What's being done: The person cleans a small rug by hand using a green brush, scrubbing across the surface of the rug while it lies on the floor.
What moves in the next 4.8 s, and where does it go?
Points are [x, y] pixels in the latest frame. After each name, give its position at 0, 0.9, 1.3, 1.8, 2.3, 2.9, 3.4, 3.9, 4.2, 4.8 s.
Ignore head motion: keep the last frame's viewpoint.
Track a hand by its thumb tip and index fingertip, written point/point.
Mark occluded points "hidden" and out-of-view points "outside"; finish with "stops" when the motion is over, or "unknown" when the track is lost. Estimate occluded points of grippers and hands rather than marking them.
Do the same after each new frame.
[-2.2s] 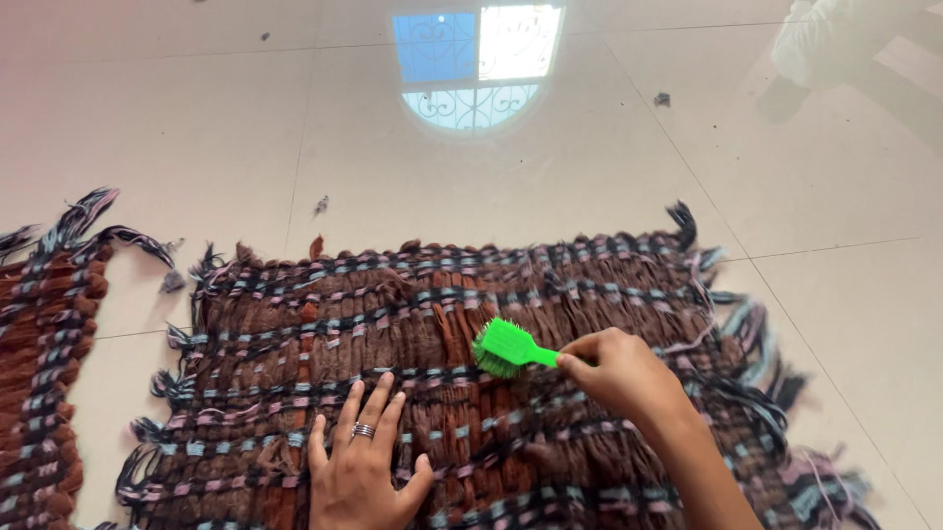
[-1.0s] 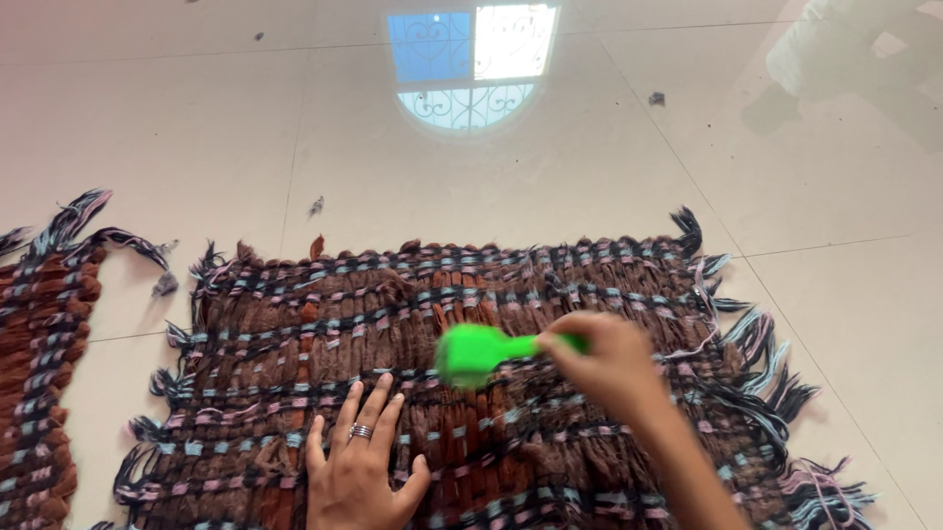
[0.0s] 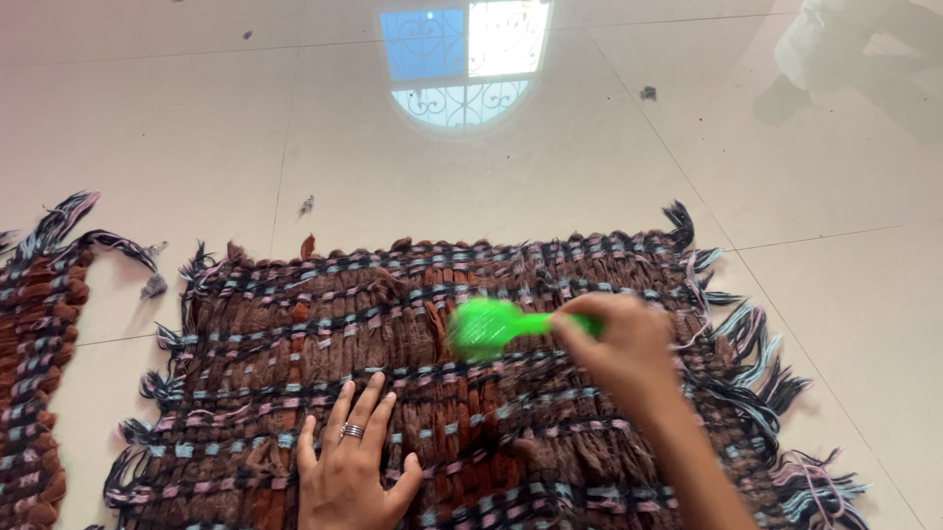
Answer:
green scrub brush: [504, 325] [577, 282] [463, 301] [537, 256] [569, 241] [510, 249] [533, 258] [577, 244] [508, 290] [577, 265]
left hand: [408, 459]/[391, 393] [418, 479]/[413, 434] [432, 411]/[412, 342] [423, 411]/[399, 339] [427, 411]/[403, 341] [421, 409]/[399, 340] [423, 409]/[403, 343] [422, 411]/[402, 348] [421, 411]/[402, 348] [421, 415]/[400, 356]
right hand: [558, 324]/[558, 325] [629, 290]/[638, 288] [496, 336]/[497, 325] [577, 290]/[578, 292] [608, 284]/[608, 282] [552, 293]/[552, 285] [586, 282]/[590, 280] [631, 276]/[638, 277] [566, 304]/[568, 303] [621, 292]/[628, 295]

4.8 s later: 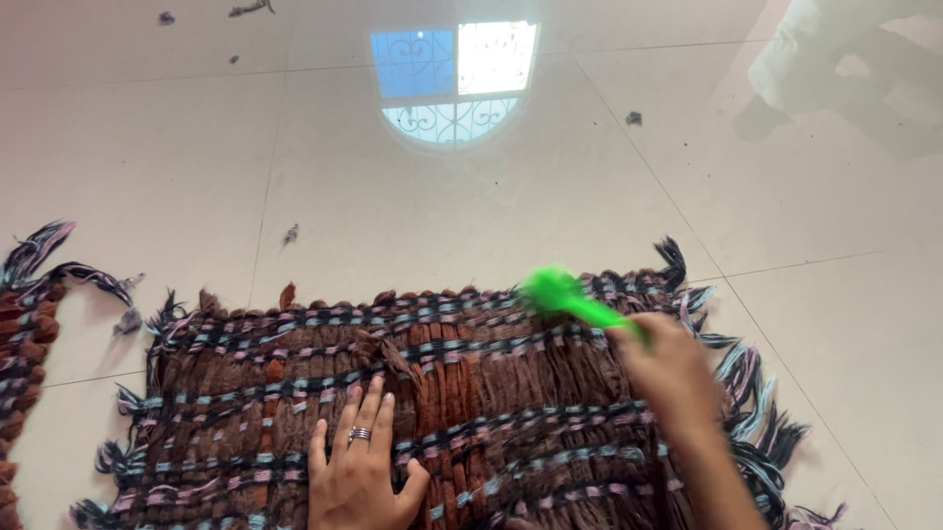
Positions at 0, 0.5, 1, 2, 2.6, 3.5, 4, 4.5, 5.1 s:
green scrub brush: [569, 300] [541, 303] [499, 319] [455, 331] [493, 327] [472, 313] [491, 302] [510, 291] [598, 271]
left hand: [409, 462]/[387, 397] [409, 464]/[389, 400] [407, 462]/[389, 397] [409, 460]/[388, 390] [437, 428]/[420, 342] [427, 429]/[415, 359] [426, 424]/[418, 360] stops
right hand: [615, 329]/[622, 330] [591, 336]/[591, 325] [551, 343]/[552, 336] [511, 359]/[511, 348] [540, 348]/[540, 335] [523, 345]/[524, 332] [546, 331]/[541, 319] [570, 340]/[557, 314] [628, 304]/[631, 285]

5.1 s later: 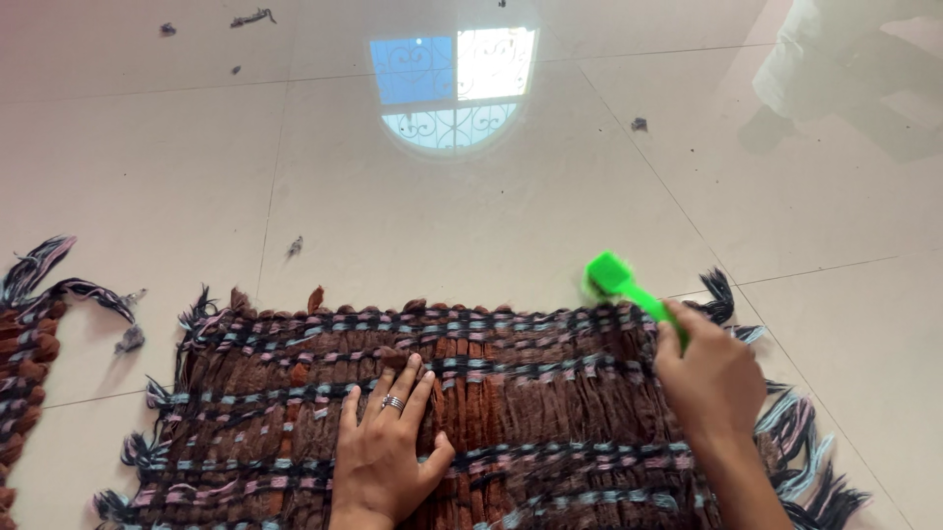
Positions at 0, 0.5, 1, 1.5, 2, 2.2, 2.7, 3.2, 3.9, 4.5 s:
green scrub brush: [625, 287] [480, 384] [483, 369] [488, 371] [482, 371] [484, 369] [484, 367] [483, 368] [479, 366] [521, 302]
left hand: [437, 438]/[428, 371] [438, 440]/[424, 372] [431, 429]/[421, 383] [458, 370]/[446, 348] [437, 363]/[433, 368] [437, 365]/[437, 370] [454, 356]/[441, 358] [452, 365]/[453, 365] [412, 365]/[418, 361] [398, 364]/[403, 365]
right hand: [657, 324]/[659, 303] [561, 375]/[556, 402] [552, 373]/[550, 406] [550, 378]/[548, 404] [547, 379]/[550, 403] [548, 377]/[548, 402] [545, 378]/[548, 400] [545, 377]/[549, 402] [545, 376]/[550, 404] [570, 341]/[548, 366]

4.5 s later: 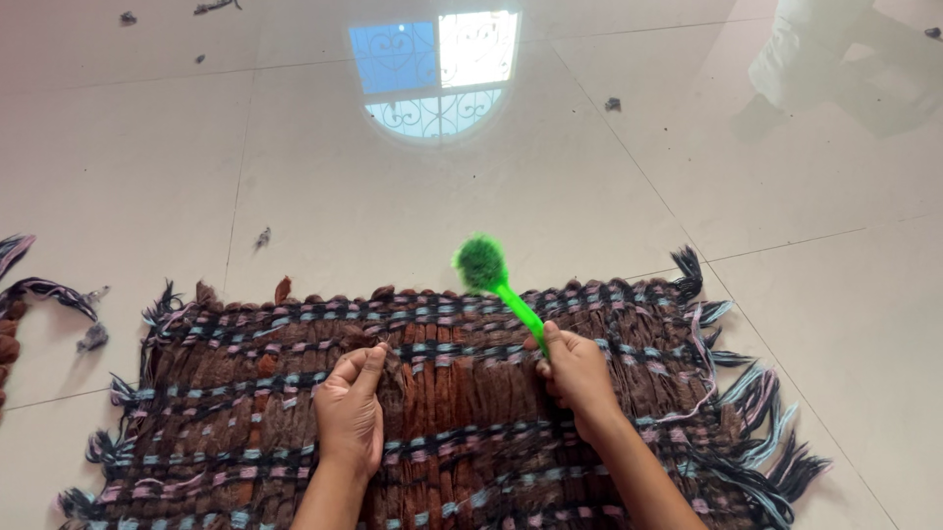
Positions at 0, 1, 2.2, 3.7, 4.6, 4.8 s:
green scrub brush: [498, 286] [469, 310] [455, 324] [723, 479] outside [717, 485]
brown woven rag rug: [426, 431] [426, 431] [382, 370] [399, 462] stops
small dark lint clump: [385, 346] [389, 211] hidden hidden hidden hidden
left hand: [375, 351]/[380, 352] [355, 293]/[322, 260] [376, 322]/[321, 295] outside/[389, 507] outside/[388, 517] outside/[387, 518]
right hand: [547, 324]/[526, 349] [534, 335]/[517, 363] [545, 354]/[526, 376] [769, 529]/[758, 492] outside [793, 529]/[756, 488]

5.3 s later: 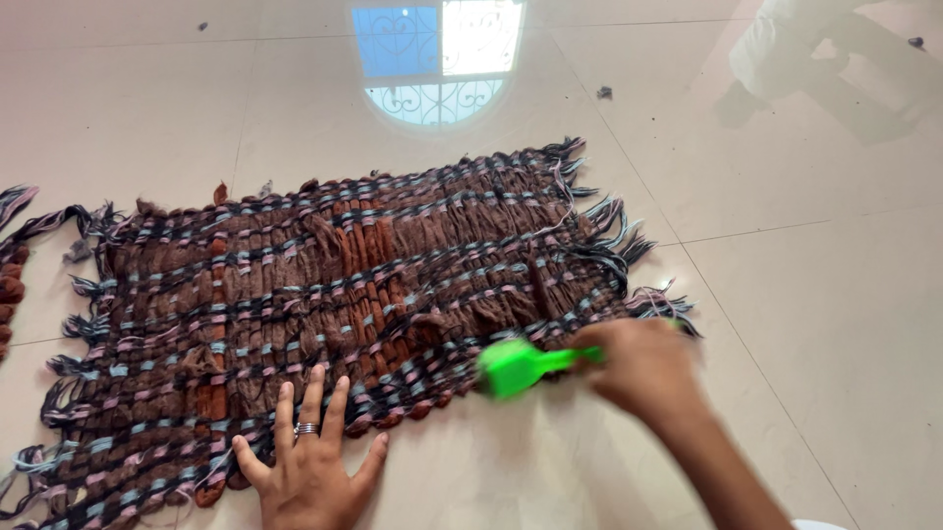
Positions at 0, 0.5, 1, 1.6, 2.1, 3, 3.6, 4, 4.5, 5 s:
green scrub brush: [530, 364] [472, 403] [475, 373] [484, 386] [526, 327] [493, 330] [500, 307] [426, 342] [492, 291] [556, 299]
right hand: [579, 367]/[574, 345] [523, 404]/[514, 385] [524, 383]/[522, 362] [545, 377]/[544, 363] [578, 343]/[580, 324] [532, 348]/[525, 332] [551, 333]/[534, 308] [471, 366]/[469, 340] [533, 312]/[538, 293] [585, 309]/[598, 296]

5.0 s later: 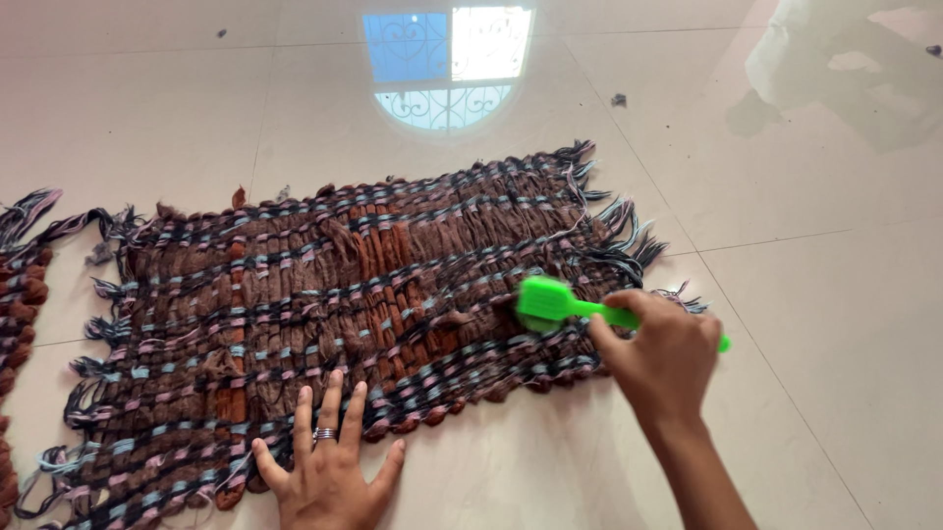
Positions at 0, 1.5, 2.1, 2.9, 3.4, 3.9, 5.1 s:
green scrub brush: [567, 305] [438, 389] [453, 388] [593, 310] [536, 339] [446, 388] [457, 375]
right hand: [596, 315]/[609, 302] [475, 392]/[478, 373] [491, 382]/[494, 363] [612, 317]/[623, 308] [554, 334]/[561, 314] [474, 386]/[488, 375] [488, 371]/[506, 359]

